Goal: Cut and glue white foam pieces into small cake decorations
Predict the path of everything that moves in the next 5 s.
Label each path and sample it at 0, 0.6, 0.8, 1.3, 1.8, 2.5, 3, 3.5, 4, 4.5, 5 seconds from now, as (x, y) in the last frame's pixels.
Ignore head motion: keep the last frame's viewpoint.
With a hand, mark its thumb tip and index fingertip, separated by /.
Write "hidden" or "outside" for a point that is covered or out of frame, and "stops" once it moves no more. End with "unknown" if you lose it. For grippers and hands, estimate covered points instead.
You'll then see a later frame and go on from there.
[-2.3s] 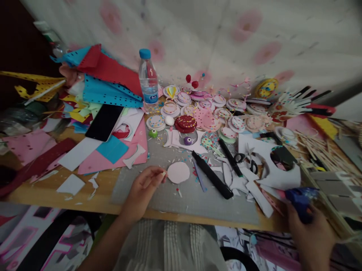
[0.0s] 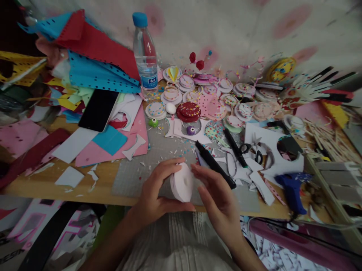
white foam disc: (182, 183) (184, 197) (185, 198) (185, 198) (185, 201) (185, 201) (175, 184) (175, 183) (175, 178) (173, 183) (173, 184)
left hand: (192, 213)/(181, 168) (191, 232)/(182, 181) (190, 234)/(184, 185) (187, 237)/(182, 182) (187, 237)/(184, 186) (186, 238)/(186, 189) (176, 223)/(170, 167) (173, 220)/(169, 167) (162, 173)/(175, 168) (172, 186)/(172, 170) (174, 185)/(172, 173)
right hand: (201, 187)/(197, 171) (199, 200)/(194, 194) (200, 203)/(196, 198) (201, 200)/(198, 195) (199, 199)/(195, 195) (198, 197)/(195, 201) (210, 200)/(199, 179) (214, 208)/(202, 186) (189, 196)/(189, 176) (190, 201)/(192, 180) (189, 202)/(192, 184)

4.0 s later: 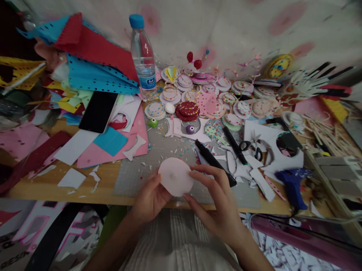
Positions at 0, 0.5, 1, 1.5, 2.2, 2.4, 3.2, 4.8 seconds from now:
white foam disc: (176, 177) (174, 182) (174, 183) (173, 183) (172, 183) (172, 183) (172, 181) (176, 160)
left hand: (163, 172)/(175, 167) (173, 185)/(172, 169) (175, 183)/(173, 172) (172, 183)/(172, 173) (172, 181)/(172, 172) (172, 182)/(171, 172) (172, 179)/(171, 171) (152, 162)/(150, 151)
right hand: (190, 194)/(190, 174) (191, 198)/(193, 178) (190, 200)/(192, 182) (189, 199)/(190, 182) (189, 197)/(189, 181) unknown

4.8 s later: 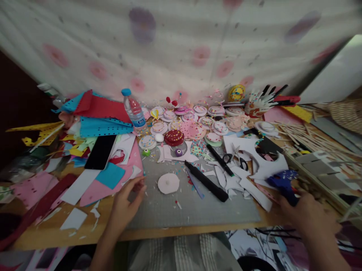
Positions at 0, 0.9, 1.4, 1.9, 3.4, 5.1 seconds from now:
blue hot glue gun: (284, 184) (270, 200) (186, 200) (185, 199) (186, 199) hidden
white foam disc: (169, 183) (165, 188) (165, 191) (166, 192) (166, 192) (167, 189)
left hand: (146, 188)/(145, 178) (167, 198)/(162, 178) (171, 204)/(165, 181) (170, 204)/(166, 181) (170, 203)/(167, 181) (170, 200)/(165, 178)
right hand: (279, 192)/(288, 194) (253, 197)/(257, 195) (195, 204)/(198, 205) (197, 205)/(197, 207) (200, 206)/(201, 208) unknown

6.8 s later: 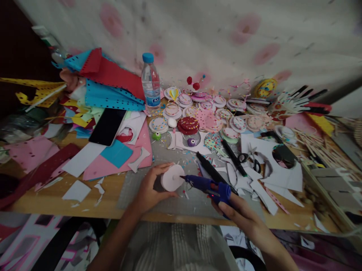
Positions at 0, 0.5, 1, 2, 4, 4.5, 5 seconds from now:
blue hot glue gun: (210, 188) (308, 192) (292, 189) (290, 193) stops
white foam disc: (173, 178) (172, 175) (169, 171) (175, 161) (173, 168) stops
green foam disc with colorful beads: (213, 142) (213, 142) (213, 142) (216, 142) (178, 164) stops
left hand: (178, 197)/(168, 171) (177, 193)/(166, 168) (172, 183)/(163, 161) (170, 144)/(189, 159) (173, 151)/(180, 160) unknown
right hand: (219, 202)/(212, 190) (291, 195)/(302, 193) (293, 198)/(307, 196) (221, 141)/(220, 129) (178, 174)/(187, 149) (178, 175)/(186, 150) (178, 172)/(190, 144)

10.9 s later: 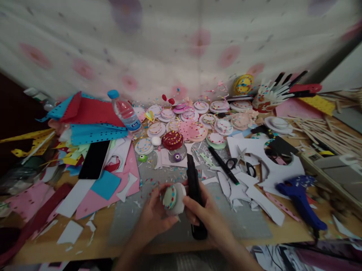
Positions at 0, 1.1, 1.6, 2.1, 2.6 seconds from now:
white foam disc: (178, 199) (163, 206) (163, 208) (163, 224) (160, 196)
green foam disc with colorful beads: hidden (153, 209) (153, 210) (151, 222) (155, 201)
black utility knife: (195, 197) (184, 225) (183, 226) (212, 198) (198, 204)
right hand: (183, 194)/(183, 185) (185, 236)/(179, 215) (184, 235)/(178, 216) (204, 200)/(204, 188) (194, 200)/(193, 200)

